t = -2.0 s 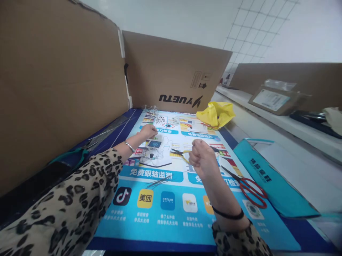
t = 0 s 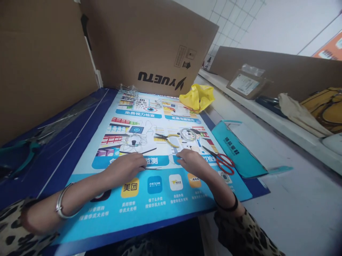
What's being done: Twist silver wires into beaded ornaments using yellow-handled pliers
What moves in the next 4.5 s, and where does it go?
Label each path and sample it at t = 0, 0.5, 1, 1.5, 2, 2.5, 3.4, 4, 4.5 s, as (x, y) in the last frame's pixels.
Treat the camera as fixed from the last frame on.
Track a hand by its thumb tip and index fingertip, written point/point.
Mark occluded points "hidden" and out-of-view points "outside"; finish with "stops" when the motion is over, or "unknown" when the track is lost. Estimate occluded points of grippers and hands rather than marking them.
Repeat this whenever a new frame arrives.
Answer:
left hand: (143, 167)/(144, 170) (148, 166)/(147, 168) (148, 168)/(147, 170) (147, 169)/(146, 171) (147, 169)/(144, 172) (147, 168)/(144, 172) (142, 164)/(144, 168) (144, 161)/(143, 164) (143, 150)/(144, 154)
right hand: (179, 160)/(178, 160) (175, 155)/(173, 158) (170, 143)/(168, 144) (178, 130)/(177, 132) (176, 129)/(176, 131) (172, 134)/(172, 137) (153, 163)/(155, 168) (152, 159)/(152, 163) (152, 149)/(151, 152)

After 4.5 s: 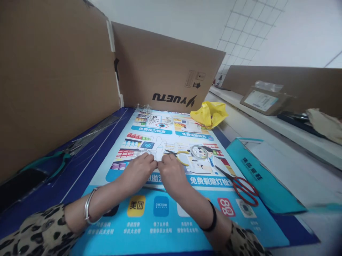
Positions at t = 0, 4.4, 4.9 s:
beaded silver wire ornament: hidden (273, 160) (202, 146)
right hand: (160, 166)/(159, 169) (271, 152)/(269, 155) (210, 144)/(203, 144)

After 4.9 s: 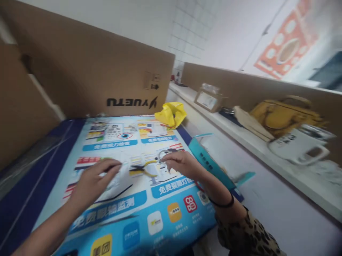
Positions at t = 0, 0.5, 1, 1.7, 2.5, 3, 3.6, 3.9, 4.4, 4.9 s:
yellow-handled pliers: (143, 169) (143, 169) (143, 169) (143, 169) (143, 169) (143, 169) (143, 169) (143, 169) (140, 166) (123, 166)
beaded silver wire ornament: (162, 165) (120, 177) (117, 183) (119, 185) (118, 188) (106, 182) (105, 173) (104, 166) (105, 165) (111, 170)
left hand: (118, 167)/(119, 166) (116, 182)/(120, 185) (117, 187)/(117, 188) (119, 184)/(116, 188) (113, 186)/(111, 191) (103, 179)/(101, 182) (106, 169)/(104, 171) (104, 160)/(108, 161) (100, 160)/(105, 159) (107, 167)/(112, 166)
right hand: (168, 161)/(163, 161) (127, 178)/(120, 175) (121, 178)/(121, 179) (120, 179)/(122, 180) (124, 187)/(122, 192) (121, 223)/(122, 228) (144, 181)/(141, 174) (147, 175)/(145, 166) (141, 170)/(142, 170) (111, 173)/(114, 172)

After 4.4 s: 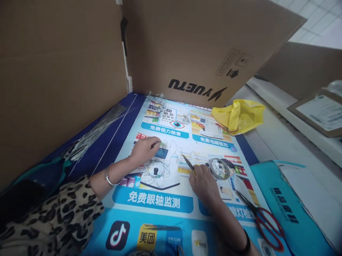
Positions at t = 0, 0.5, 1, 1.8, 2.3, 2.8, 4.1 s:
yellow-handled pliers: (191, 167) (181, 162) (183, 164) (177, 175) (179, 175) (179, 176) (178, 172)
beaded silver wire ornament: (160, 151) (168, 162) (170, 170) (167, 163) (169, 164) (169, 165) (171, 159)
left hand: (157, 145)/(161, 145) (165, 157)/(168, 157) (170, 161)/(172, 165) (163, 154)/(167, 153) (165, 160)/(173, 158) (165, 162)/(173, 159) (169, 154)/(165, 157)
right hand: (193, 173)/(192, 173) (169, 166)/(170, 166) (173, 169)/(173, 169) (176, 172)/(170, 189) (177, 171)/(172, 188) (177, 171)/(172, 187) (174, 174)/(178, 184)

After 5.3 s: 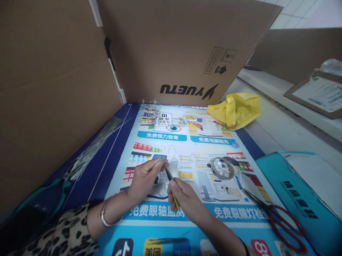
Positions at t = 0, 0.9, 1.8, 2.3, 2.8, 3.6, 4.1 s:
yellow-handled pliers: (172, 184) (173, 181) (176, 185) (171, 161) (185, 167) (190, 169) (188, 169)
beaded silver wire ornament: (167, 171) (167, 172) (165, 167) (160, 169) (164, 172) (161, 176) (161, 177)
left hand: (162, 162)/(167, 162) (163, 164)/(167, 164) (162, 161)/(164, 160) (157, 165)/(163, 159) (159, 165)/(160, 164) (152, 172)/(153, 169) (151, 172)/(156, 169)
right hand: (171, 180)/(171, 195) (172, 179)/(173, 195) (173, 186)/(179, 195) (162, 168)/(163, 166) (175, 165)/(177, 168) (179, 171)/(180, 171) (178, 170)/(178, 172)

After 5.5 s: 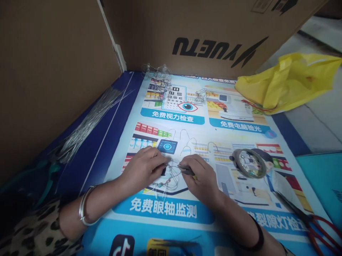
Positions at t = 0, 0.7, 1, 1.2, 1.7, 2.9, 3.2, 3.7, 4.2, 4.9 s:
yellow-handled pliers: (190, 172) (180, 169) (176, 170) (175, 170) (177, 164) (184, 171) (181, 167) stops
left hand: (163, 164)/(170, 161) (159, 166)/(166, 165) (160, 166)/(166, 165) (160, 166)/(166, 164) (161, 166)/(168, 161) (166, 159)/(165, 163) (166, 159)/(165, 163) (166, 161)/(165, 165) stops
right hand: (186, 169)/(180, 168) (183, 168)/(175, 166) (181, 167)/(173, 167) (180, 167)/(172, 168) (179, 163)/(173, 162) (188, 171)/(184, 170) (191, 168)/(188, 168) (192, 167)/(189, 170) stops

